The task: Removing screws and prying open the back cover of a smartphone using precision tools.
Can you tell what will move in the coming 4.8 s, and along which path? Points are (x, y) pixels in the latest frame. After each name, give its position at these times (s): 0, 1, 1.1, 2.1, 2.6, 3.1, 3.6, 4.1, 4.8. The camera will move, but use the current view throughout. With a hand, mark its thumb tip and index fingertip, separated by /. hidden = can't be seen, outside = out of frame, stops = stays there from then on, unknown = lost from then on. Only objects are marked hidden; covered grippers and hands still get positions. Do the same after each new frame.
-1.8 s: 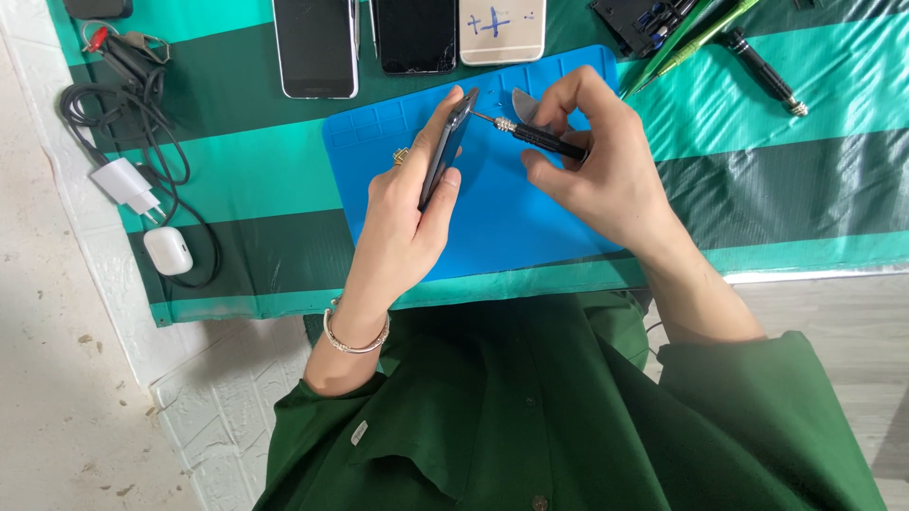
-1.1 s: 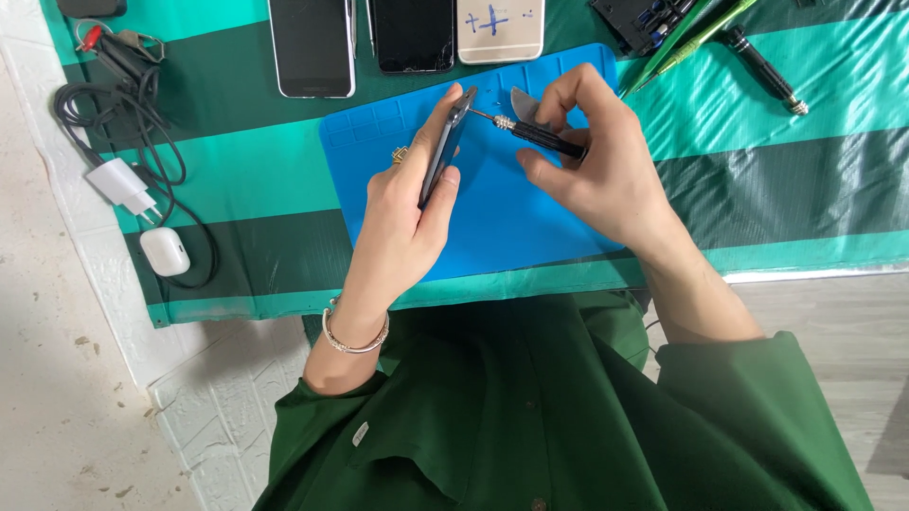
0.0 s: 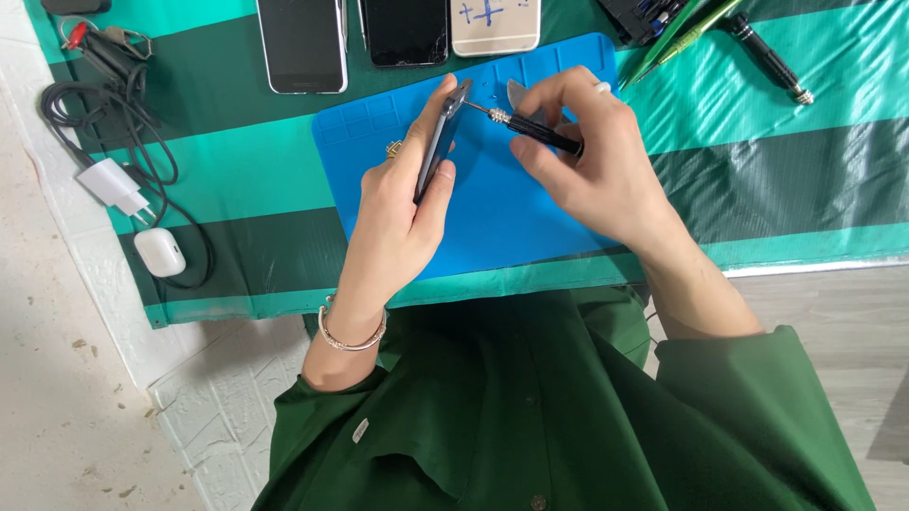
dark gray Nexus smartphone: (440, 142) (438, 142) (438, 142) (438, 141) (435, 141) (409, 136) (402, 141) (380, 162) (364, 165)
black precision screwdriver with silver collar: (535, 129) (531, 131) (532, 131) (530, 130) (534, 133) (525, 121) (551, 107) (542, 52) (505, 38)
left hand: (450, 160)/(444, 90) (448, 161)/(441, 89) (449, 161)/(441, 89) (449, 160)/(441, 89) (447, 159)/(437, 89) (421, 158)/(405, 84) (413, 159)/(402, 86) (390, 154)/(392, 90) (373, 158)/(373, 92)
right hand: (521, 140)/(527, 115) (513, 140)/(535, 122) (508, 141)/(518, 120) (513, 131)/(520, 126) (514, 140)/(530, 123) (514, 130)/(512, 86) (534, 119)/(547, 100) (524, 53)/(519, 37) (501, 55)/(509, 48)

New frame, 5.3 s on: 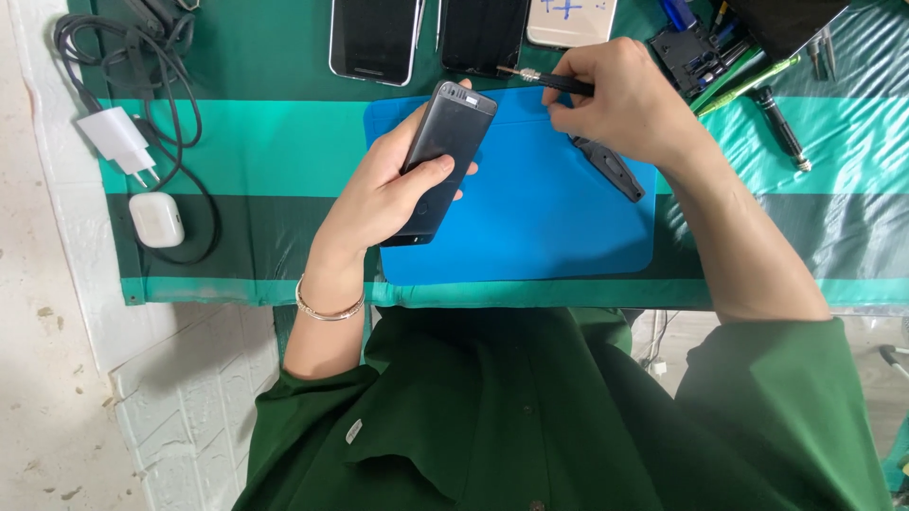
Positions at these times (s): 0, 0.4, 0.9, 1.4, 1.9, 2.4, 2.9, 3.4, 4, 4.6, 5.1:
dark gray Nexus smartphone: (440, 159) (450, 158) (531, 193) (542, 194) (531, 163) (542, 164) (552, 153) (545, 151) stops
black precision screwdriver with silver collar: (564, 84) (605, 91) (615, 180) (618, 186) (622, 188) (634, 194) (637, 170) (628, 162) (629, 152) (627, 151) (631, 161)
left hand: (455, 156)/(462, 94) (463, 156)/(474, 82) (543, 196)/(547, 111) (558, 201)/(565, 123) (539, 182)/(547, 111) (532, 190)/(559, 120) (541, 178)/(572, 107) (542, 175)/(569, 101) stops
right hand: (550, 108)/(555, 112) (590, 103)/(578, 84) (603, 194)/(599, 155) (605, 201)/(603, 157) (610, 197)/(592, 161) (608, 201)/(619, 175) (654, 169)/(621, 197) (622, 172)/(623, 172) (632, 151)/(626, 174) (639, 157)/(619, 179) (606, 171)/(624, 157)

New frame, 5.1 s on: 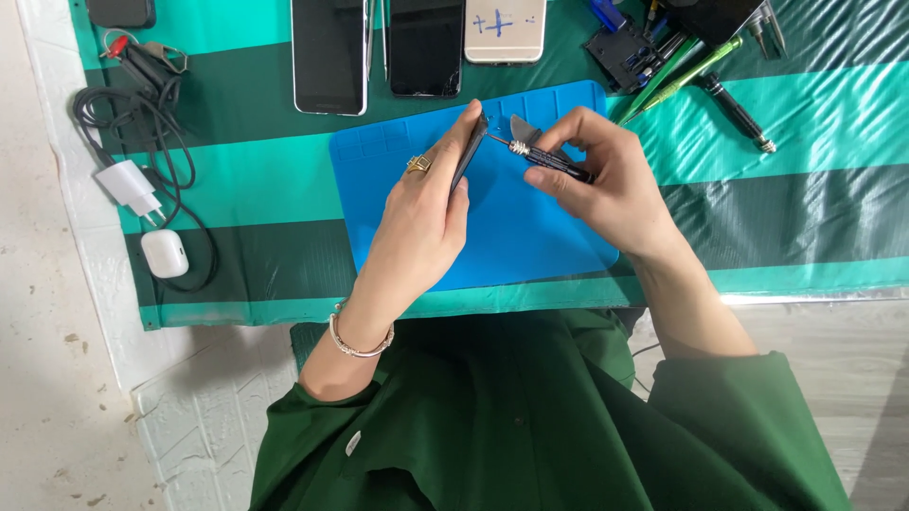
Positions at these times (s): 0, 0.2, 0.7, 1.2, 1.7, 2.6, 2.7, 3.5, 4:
dark gray Nexus smartphone: (466, 156) (470, 156) (476, 153) (477, 153) (479, 152) (482, 163) (484, 162) (493, 164) (476, 164)
black precision screwdriver with silver collar: (548, 160) (544, 159) (544, 161) (554, 164) (556, 165) (581, 142) (576, 143) (563, 152) (553, 150)
left hand: (467, 179)/(471, 108) (470, 182)/(475, 108) (471, 182)/(476, 104) (470, 184)/(478, 106) (472, 186)/(480, 108) (475, 191)/(485, 116) (477, 193)/(487, 115) (481, 197)/(491, 122) (473, 193)/(475, 120)
right hand: (525, 172)/(542, 158) (548, 150)/(519, 167) (553, 147)/(524, 180) (525, 174)/(538, 156) (529, 171)/(526, 180) (511, 151)/(521, 149) (504, 151)/(511, 143) (515, 152)/(520, 154) (508, 149)/(516, 158)

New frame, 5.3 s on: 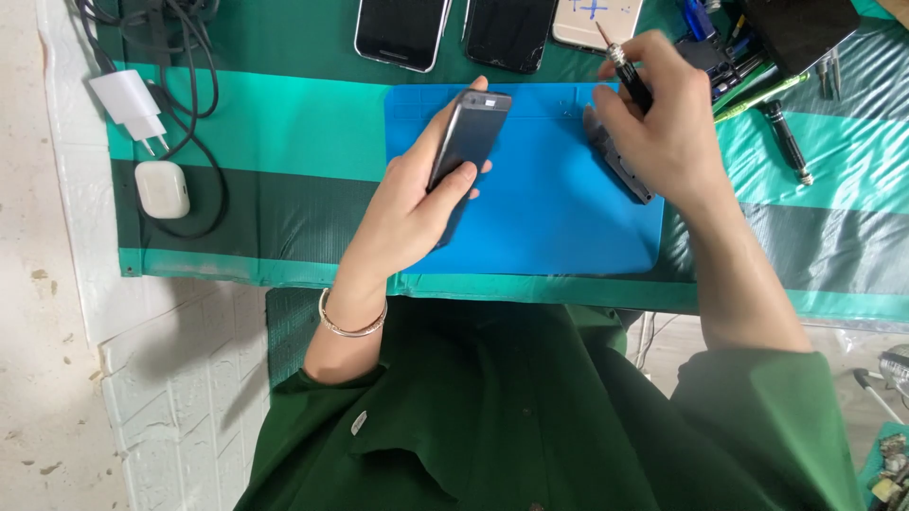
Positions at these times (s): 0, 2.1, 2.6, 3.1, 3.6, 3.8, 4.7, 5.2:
dark gray Nexus smartphone: (466, 156) (539, 140) (562, 154) (552, 154) (543, 165) (539, 176) (545, 144) (542, 163)
black precision screwdriver with silver collar: (632, 82) hidden hidden (768, 240) (692, 170) (688, 164) (681, 135) (681, 135)
black-handled pry blade: (615, 156) (615, 156) (615, 156) (615, 156) (615, 156) (615, 156) (615, 156) (646, 152)
left hand: (476, 159)/(478, 84) (551, 142)/(503, 12) (496, 139)/(535, 16) (511, 125)/(521, 11) (500, 125)/(484, 16) (478, 120)/(485, 17) (477, 97)/(474, 23) (493, 111)/(497, 8)

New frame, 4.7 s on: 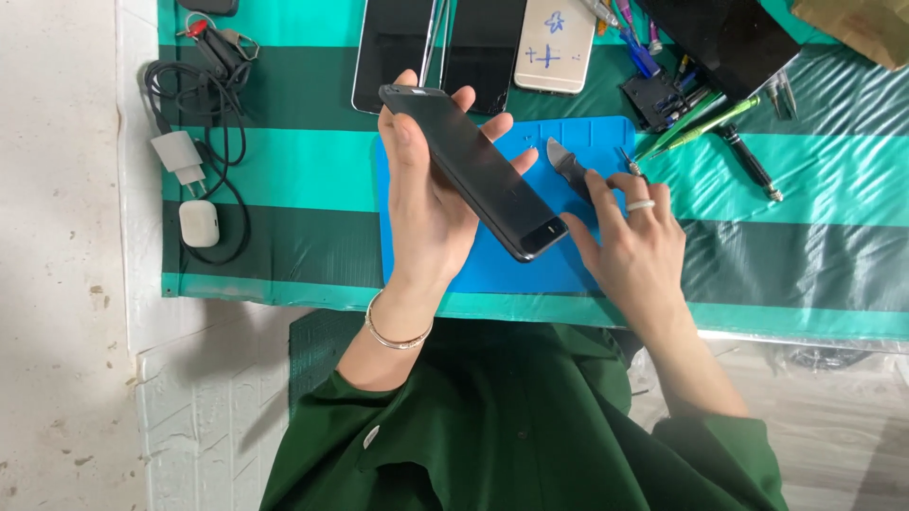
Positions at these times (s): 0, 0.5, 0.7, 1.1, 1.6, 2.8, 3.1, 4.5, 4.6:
dark gray Nexus smartphone: (476, 170) (468, 183) (471, 203) (467, 235) (499, 246) (485, 280) (493, 279) (545, 231) (545, 229)
black-handled pry blade: (574, 172) (578, 176) (596, 181) (645, 171) hidden (695, 238) (672, 253) (643, 337) (636, 333)
left hand: (408, 135)/(413, 83) (412, 143)/(427, 71) (414, 167)/(465, 90) (411, 201)/(488, 131) (461, 246)/(538, 167) (419, 230)/(518, 187) (427, 244)/(522, 192) (517, 304)/(558, 182) (512, 297)/(559, 181)
right hand: (565, 212)/(593, 174) (587, 201)/(601, 172) (618, 191)/(615, 177) (678, 185)/(662, 178) outside/(644, 499) (700, 284)/(671, 251) (678, 272)/(620, 222) (553, 256)/(569, 245) (542, 256)/(566, 245)

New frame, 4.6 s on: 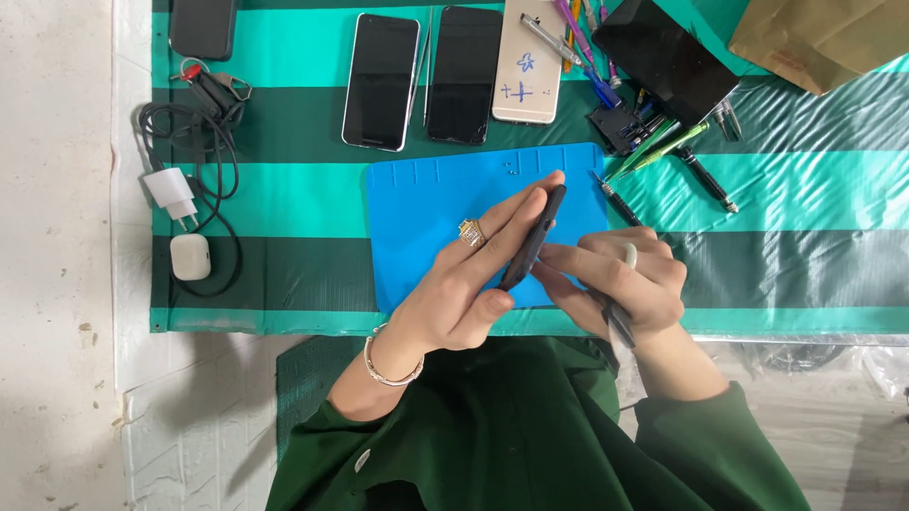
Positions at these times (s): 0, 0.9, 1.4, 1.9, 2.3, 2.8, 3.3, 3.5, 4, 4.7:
dark gray Nexus smartphone: (533, 241) (517, 258) (508, 273) (501, 278) (497, 283) (507, 282) (519, 278) (523, 276) (520, 276) (508, 281)
black-handled pry blade: (618, 318) (644, 253) (655, 221) (620, 234) (617, 243) (635, 256) (630, 255) (626, 254) (622, 251) (651, 245)
left hand: (508, 302)/(542, 199) (490, 252)/(554, 190) (461, 240)/(542, 197) (452, 239)/(537, 196) (451, 243)/(535, 203) (457, 260)/(541, 217) (473, 270)/(555, 217) (476, 279)/(556, 216) (479, 274)/(551, 219) (449, 247)/(542, 204)
right hand: (530, 268)/(551, 256) (559, 243)/(597, 216) (652, 244)/(638, 170) (613, 256)/(615, 196) (597, 261)/(623, 207) (619, 256)/(653, 235) (645, 241)/(649, 236) (643, 242)/(642, 236) (628, 237)/(634, 230) (644, 239)/(657, 220)

